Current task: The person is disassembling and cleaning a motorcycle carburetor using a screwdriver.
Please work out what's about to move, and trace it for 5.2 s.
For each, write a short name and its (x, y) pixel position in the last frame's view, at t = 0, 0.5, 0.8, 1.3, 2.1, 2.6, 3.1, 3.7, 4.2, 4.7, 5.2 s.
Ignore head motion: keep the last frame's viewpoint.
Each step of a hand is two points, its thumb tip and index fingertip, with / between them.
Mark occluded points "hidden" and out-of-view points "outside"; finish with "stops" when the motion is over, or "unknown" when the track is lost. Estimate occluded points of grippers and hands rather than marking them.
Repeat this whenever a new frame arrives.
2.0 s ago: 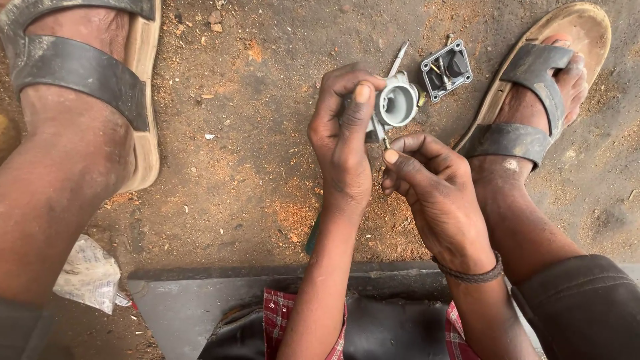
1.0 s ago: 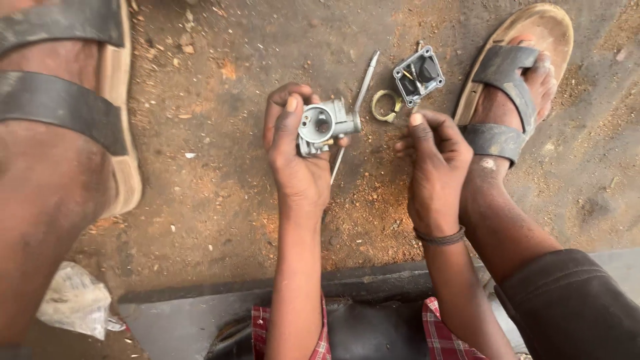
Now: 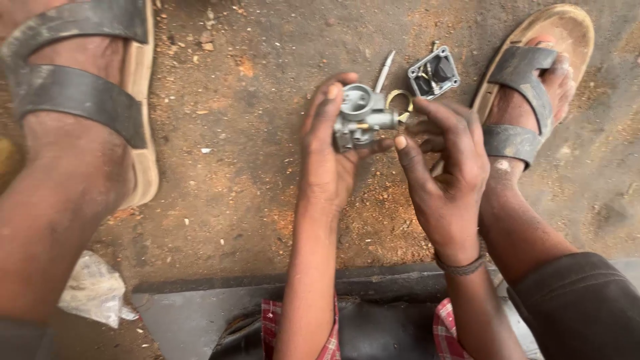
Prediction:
grey metal carburetor body: (362, 118) (380, 122) (385, 120) (407, 115) (422, 112) (426, 114) (422, 132) (390, 132) (393, 131) (393, 139) (388, 149)
left hand: (337, 92)/(354, 77) (339, 85)/(391, 95) (358, 82)/(374, 92) (393, 111)/(391, 88) (410, 122)/(405, 103) (405, 118)/(412, 96) (411, 125)/(402, 76) (384, 92)/(397, 96) (409, 99)/(400, 103) (380, 91)/(402, 101) (360, 85)/(408, 110)
right hand: (402, 136)/(424, 98) (386, 143)/(398, 109) (390, 140)/(403, 97) (433, 122)/(437, 93) (449, 123)/(419, 95) (472, 118)/(415, 99) (459, 132)/(412, 113) (423, 132)/(433, 109) (411, 141)/(420, 127) (428, 146)/(431, 130) (389, 199)/(393, 161)

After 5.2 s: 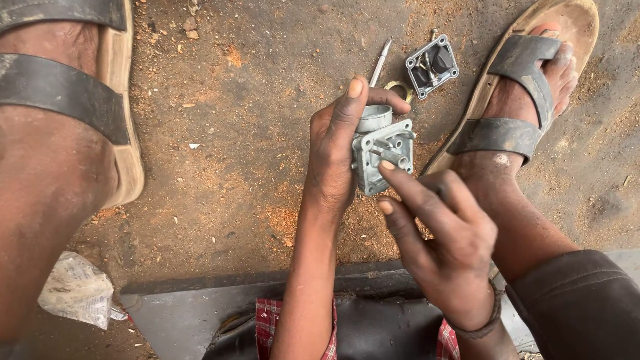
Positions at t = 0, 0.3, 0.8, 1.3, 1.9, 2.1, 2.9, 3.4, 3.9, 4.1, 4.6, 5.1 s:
grey metal carburetor body: (382, 150) (392, 153) (392, 160) (398, 164) (399, 159) (391, 156) (431, 113) (423, 121) (394, 97) (390, 112) (335, 128) (338, 128)
left hand: (351, 83)/(402, 108) (379, 91)/(410, 115) (375, 80)/(413, 119) (380, 93)/(415, 122) (380, 89)/(411, 121) (371, 88)/(405, 118) (386, 89)/(403, 77) (387, 88)/(401, 110) (369, 74)/(381, 67) (358, 90)/(380, 83) (294, 101)/(310, 91) (298, 103)/(312, 98)
right hand: (382, 202)/(388, 163) (372, 210)/(386, 163) (367, 217)/(384, 180) (376, 212)/(395, 181) (378, 204)/(393, 169) (375, 208)/(387, 189) (466, 119)/(466, 110) (441, 134)/(422, 126) (420, 150)/(423, 127) (416, 154)/(417, 136) (385, 137)/(389, 110) (379, 130)/(384, 117)

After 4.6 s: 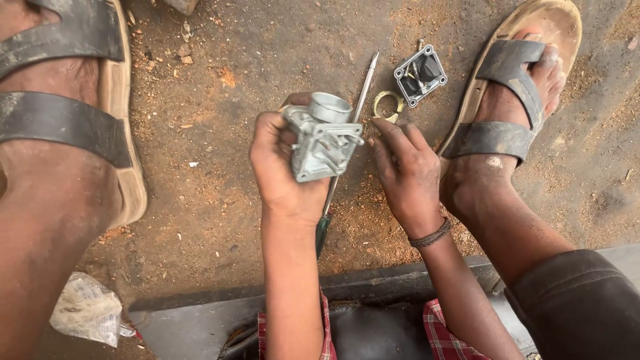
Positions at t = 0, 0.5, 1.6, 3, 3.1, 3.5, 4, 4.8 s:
grey metal carburetor body: (324, 138) (327, 138) (301, 130) (346, 149) (348, 147) (357, 144) (349, 145) (360, 146)
small brass screw with spring: hidden hidden (378, 180) (372, 176) (371, 174) (373, 172) (362, 167) (378, 173)
left hand: (284, 115)/(298, 104) (288, 117)/(300, 111) (261, 112)/(298, 94) (304, 123)/(329, 105) (307, 124)/(331, 106) (315, 121)/(340, 100) (314, 119)/(329, 107) (314, 121)/(345, 103)
right hand: (376, 143)/(377, 117) (369, 137)/(373, 124) (393, 177)/(377, 169) (378, 194)/(388, 172) (381, 192)/(387, 170) (385, 186)/(394, 159) (377, 200)/(383, 177) (389, 181)/(403, 163)

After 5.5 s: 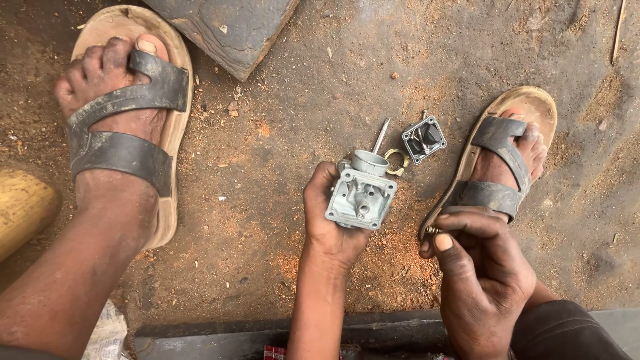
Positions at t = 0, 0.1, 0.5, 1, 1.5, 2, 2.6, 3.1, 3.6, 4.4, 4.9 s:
grey metal carburetor body: (361, 192) (360, 193) (355, 184) (383, 182) (409, 164) (443, 173) (434, 175) (391, 157) (401, 159) stops
small brass screw with spring: (432, 231) (431, 230) (403, 224) (428, 205) (461, 178) hidden hidden (456, 169) (431, 175) (430, 175) hidden
left hand: (335, 163)/(360, 161) (337, 163)/(364, 163) (315, 147)/(360, 156) (354, 146)/(377, 156) (368, 150)/(391, 142) (438, 175)/(439, 168) (433, 191)/(418, 129) (385, 161)/(391, 128) (405, 166)/(395, 128) (410, 171)/(397, 132) (392, 163)/(396, 132)
right hand: (443, 236)/(447, 221) (442, 235)/(442, 219) (410, 234)/(411, 217) (438, 210)/(433, 202) (477, 178)/(461, 171) (470, 169)/(449, 160) (462, 176)/(456, 170) (459, 179)/(467, 167) (435, 191)/(445, 173) (435, 191)/(442, 172) (435, 190)/(441, 163)

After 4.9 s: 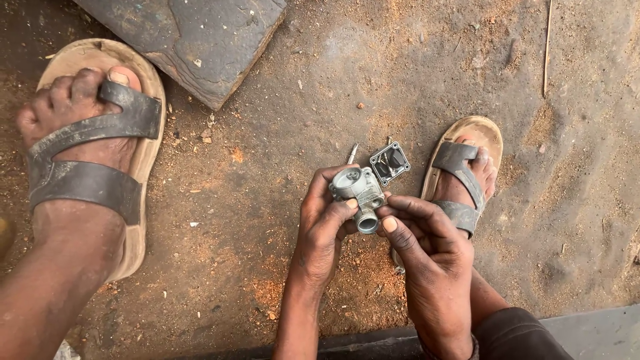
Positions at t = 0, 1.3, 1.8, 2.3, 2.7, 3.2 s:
grey metal carburetor body: (358, 197) (365, 206) (411, 220) (457, 209) (390, 206) (289, 186)
left hand: (352, 202)/(355, 172) (369, 211)/(366, 176) (419, 253)/(467, 218) (440, 250)/(413, 191) (430, 241)/(394, 169) (256, 163)/(293, 157)
right hand: (392, 225)/(396, 199) (428, 220)/(419, 201) (489, 232)/(453, 200) (512, 249)/(467, 193) (445, 224)/(438, 175) (339, 175)/(341, 156)

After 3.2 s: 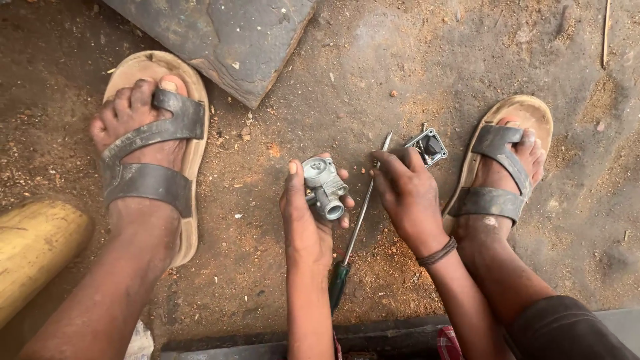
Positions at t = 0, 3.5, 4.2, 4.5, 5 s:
grey metal carburetor body: (324, 186) (438, 266) (427, 252) (423, 253) (437, 254)
left hand: (292, 165)/(327, 157) (428, 239)/(431, 198) (412, 225)/(418, 192) (402, 223)/(419, 199) (412, 219)/(424, 196)
right hand: (373, 173)/(375, 154) (460, 262)/(468, 247) (457, 266)/(482, 259) (455, 279)/(476, 263) (475, 284)/(496, 270)

